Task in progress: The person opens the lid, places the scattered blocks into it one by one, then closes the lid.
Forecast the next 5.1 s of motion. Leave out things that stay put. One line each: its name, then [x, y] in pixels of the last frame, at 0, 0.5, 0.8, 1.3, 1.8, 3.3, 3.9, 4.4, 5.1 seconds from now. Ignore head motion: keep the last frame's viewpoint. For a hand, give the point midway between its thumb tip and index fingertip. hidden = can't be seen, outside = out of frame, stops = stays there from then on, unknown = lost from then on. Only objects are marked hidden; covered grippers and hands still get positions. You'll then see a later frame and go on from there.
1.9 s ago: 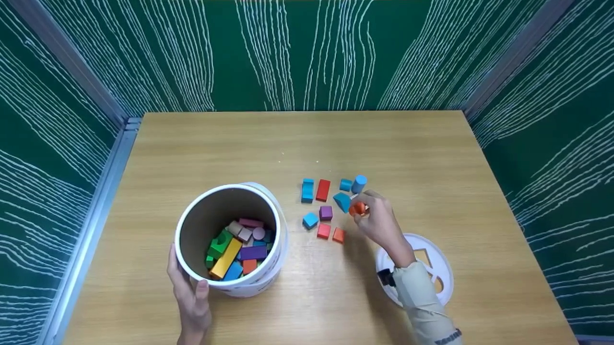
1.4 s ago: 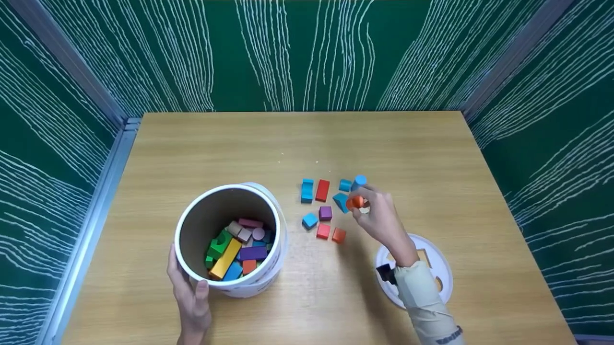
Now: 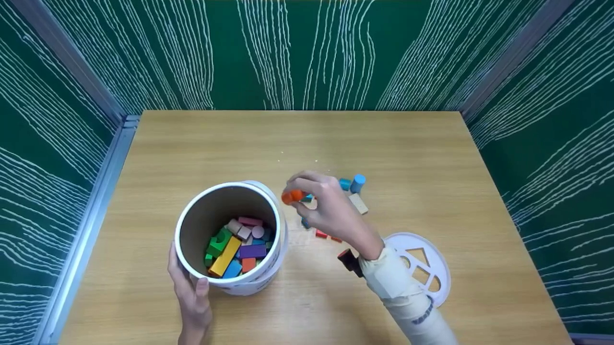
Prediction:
orange cylinder block: [293, 196] [269, 208] [263, 216] [256, 225] [252, 232] [265, 242] stops
right hand: [301, 197] [278, 211] [271, 220] [264, 231] [260, 237] [276, 221] [301, 210] [315, 211] [327, 217]

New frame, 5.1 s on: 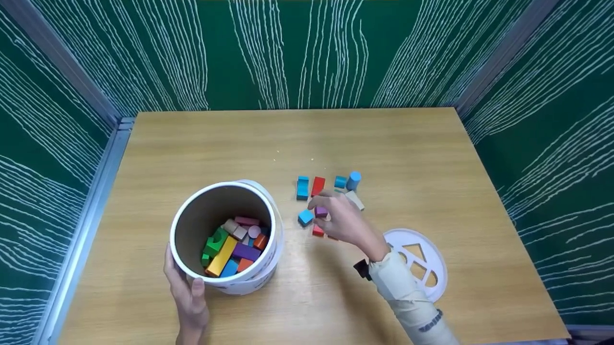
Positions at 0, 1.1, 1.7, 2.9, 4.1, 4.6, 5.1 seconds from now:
orange cube block: [333, 232] [333, 232] [333, 232] [332, 228] [339, 224] [342, 212] [331, 204]
right hand: [323, 214] [339, 221] [339, 224] [340, 230] [349, 226] [350, 215] [337, 207]

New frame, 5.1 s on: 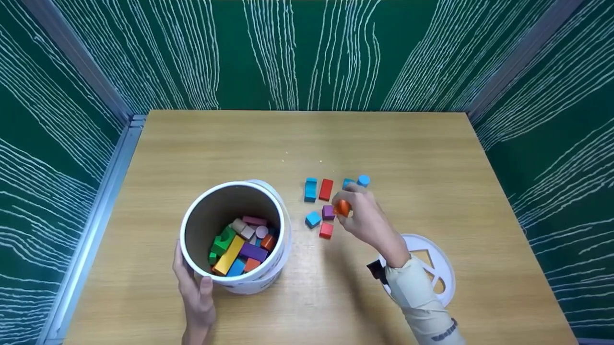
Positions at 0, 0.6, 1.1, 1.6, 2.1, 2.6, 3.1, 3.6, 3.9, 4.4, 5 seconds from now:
orange cube block: [342, 208] [315, 201] [286, 207] [264, 220] [256, 229] [243, 257] stops
right hand: [347, 210] [320, 205] [290, 212] [271, 226] [265, 234] [262, 234] [265, 226] [286, 210] [298, 207] [313, 209] [320, 212]

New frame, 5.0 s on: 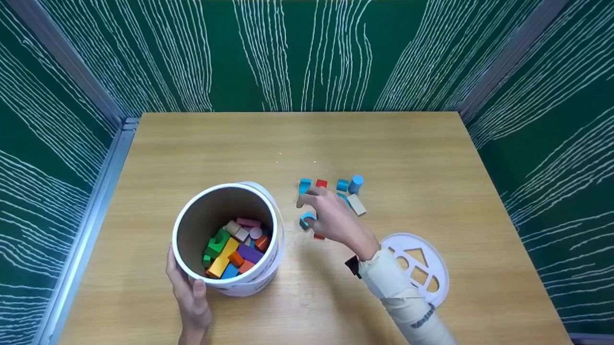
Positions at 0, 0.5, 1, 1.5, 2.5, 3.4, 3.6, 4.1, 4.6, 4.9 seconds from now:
red cube block: [319, 237] [319, 237] [319, 237] [319, 237] [320, 229] [321, 231] [324, 231] [327, 222] [323, 214] [319, 209]
right hand: [313, 212] [317, 216] [322, 219] [328, 223] [327, 227] [330, 232] [331, 232] [335, 223] [331, 216] [326, 210]

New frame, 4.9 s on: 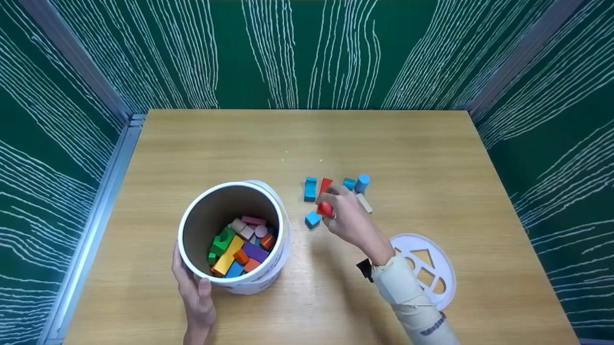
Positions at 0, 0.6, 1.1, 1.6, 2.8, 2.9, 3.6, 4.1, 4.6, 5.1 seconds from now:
red cube block: [325, 209] [302, 200] [279, 206] [255, 227] [263, 253] stops
right hand: [331, 210] [309, 202] [285, 210] [262, 231] [255, 241] [256, 241] [266, 222] [286, 212] [300, 207] [306, 213]

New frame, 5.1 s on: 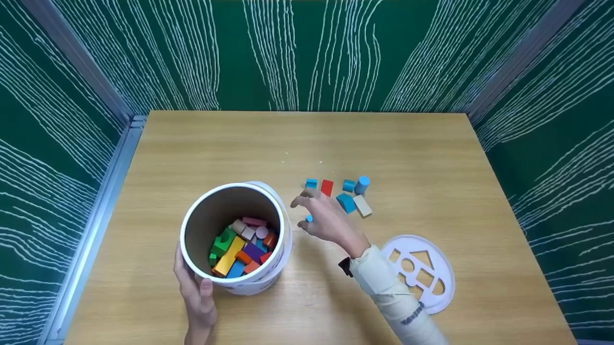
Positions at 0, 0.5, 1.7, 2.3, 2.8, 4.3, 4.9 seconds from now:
blue cube block: [310, 219] [310, 219] [310, 219] [310, 219] [310, 218] [316, 200] [306, 196]
right hand: [307, 215] [312, 211] [315, 217] [319, 220] [318, 218] [323, 202] [314, 197]

